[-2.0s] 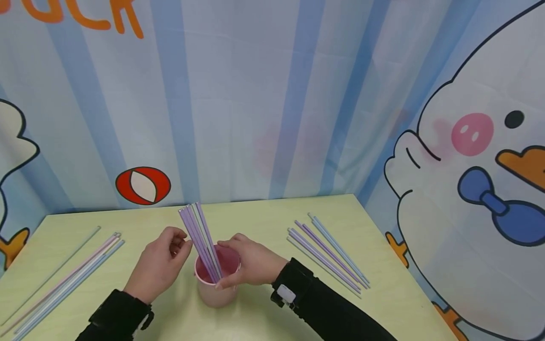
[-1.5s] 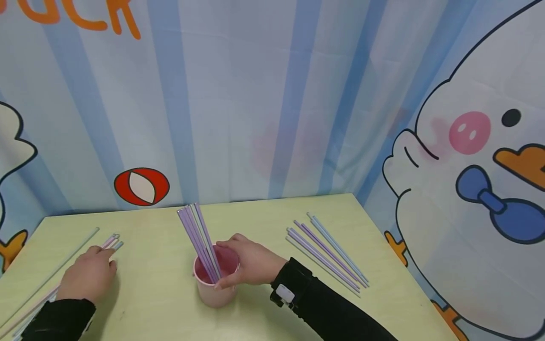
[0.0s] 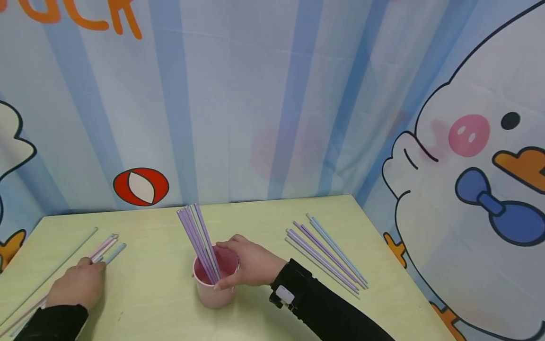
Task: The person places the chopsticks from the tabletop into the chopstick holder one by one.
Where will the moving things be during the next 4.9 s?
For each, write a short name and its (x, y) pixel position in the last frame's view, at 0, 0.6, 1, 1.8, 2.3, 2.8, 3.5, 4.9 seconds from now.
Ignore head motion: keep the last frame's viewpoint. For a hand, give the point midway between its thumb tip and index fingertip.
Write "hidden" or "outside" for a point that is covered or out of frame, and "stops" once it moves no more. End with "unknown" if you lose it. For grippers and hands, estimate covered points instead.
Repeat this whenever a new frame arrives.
blue chopstick: (111, 258) (125, 274) (138, 276) (130, 255) (139, 217) (160, 213) (185, 233) (195, 248)
left hand: (113, 261) (133, 270) (145, 271) (140, 220) (138, 192) (159, 191) (183, 211) (198, 237)

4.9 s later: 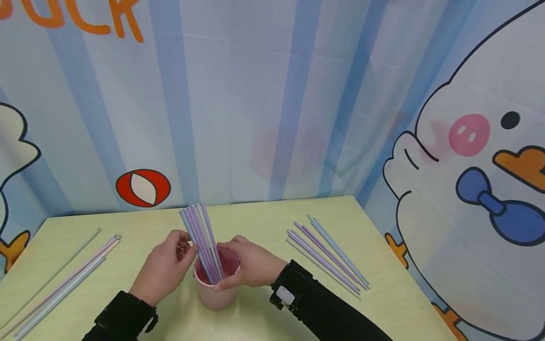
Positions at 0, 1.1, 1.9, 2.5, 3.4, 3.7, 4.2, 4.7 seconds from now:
blue chopstick: (61, 297) (95, 265) (97, 270) (123, 278) (131, 251) (135, 253) (147, 219) (159, 216)
left hand: (199, 238) (98, 272) (104, 275) (128, 271) (146, 243) (144, 222) (141, 196) (152, 192)

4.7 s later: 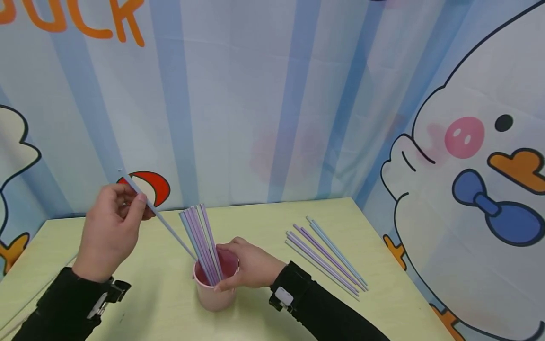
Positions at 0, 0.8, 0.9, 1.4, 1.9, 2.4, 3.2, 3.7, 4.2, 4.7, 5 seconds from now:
blue chopstick: (159, 217) (184, 239) (186, 240) (191, 246) stops
pink chopstick: (61, 289) (61, 289) (61, 289) (61, 289) (61, 289) (61, 289) (61, 289) (98, 254) (98, 256) (95, 266) (97, 258)
left hand: (152, 193) (181, 214) (183, 216) (191, 226) (194, 232) (198, 238) (116, 254) (98, 263) (97, 265) (96, 265) (101, 261)

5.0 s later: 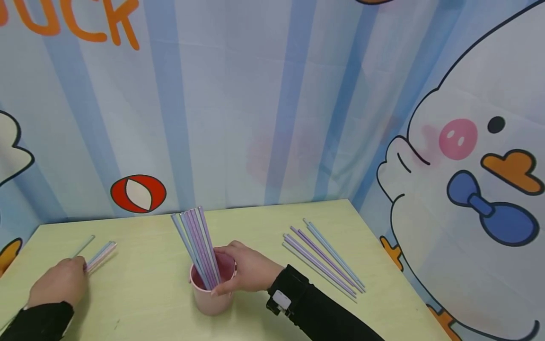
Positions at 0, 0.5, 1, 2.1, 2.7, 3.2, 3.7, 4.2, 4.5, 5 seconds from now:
pink chopstick: (90, 263) (107, 238) (136, 230) (173, 234) (186, 249) (189, 252) stops
pale pinkish-white chopstick: (63, 294) (63, 294) (63, 294) (63, 294) (63, 294) (63, 294) (63, 294) (63, 294) (63, 294) (95, 264)
left hand: (96, 265) (120, 238) (142, 212) (176, 217) (188, 234) (194, 242) (195, 246) (163, 250) (122, 260) (98, 269)

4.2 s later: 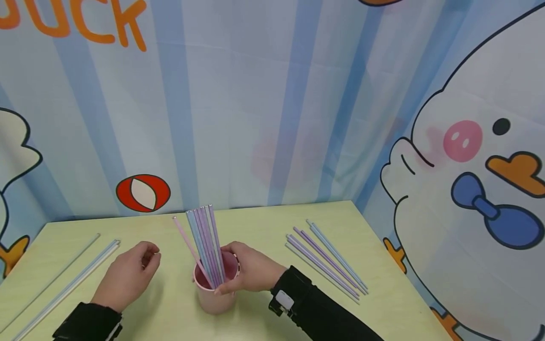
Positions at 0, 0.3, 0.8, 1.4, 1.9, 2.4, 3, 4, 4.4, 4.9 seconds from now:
pale pinkish-white chopstick: (70, 291) (70, 291) (101, 261) (102, 267) (116, 277) (129, 278) (125, 255) (153, 219) (169, 231) (186, 244)
left hand: (167, 249) (126, 259) (104, 267) (106, 270) (123, 273) (137, 271) (146, 233) (154, 204) (170, 213) (187, 229)

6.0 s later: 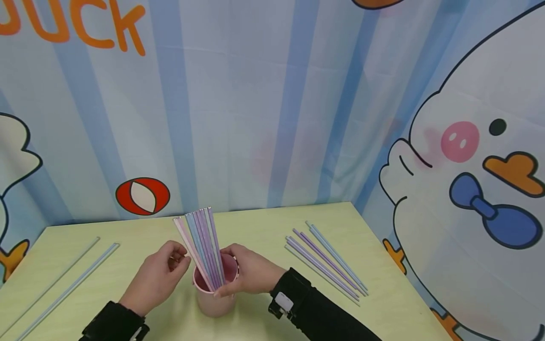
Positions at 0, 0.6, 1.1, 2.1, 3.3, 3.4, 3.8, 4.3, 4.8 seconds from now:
pale green chopstick: (71, 292) (71, 292) (103, 261) (98, 272) (117, 274) (117, 272) (126, 256) (147, 229) (164, 223)
left hand: (194, 249) (135, 257) (108, 273) (105, 273) (130, 252) (130, 247) (138, 234) (147, 211) (162, 207)

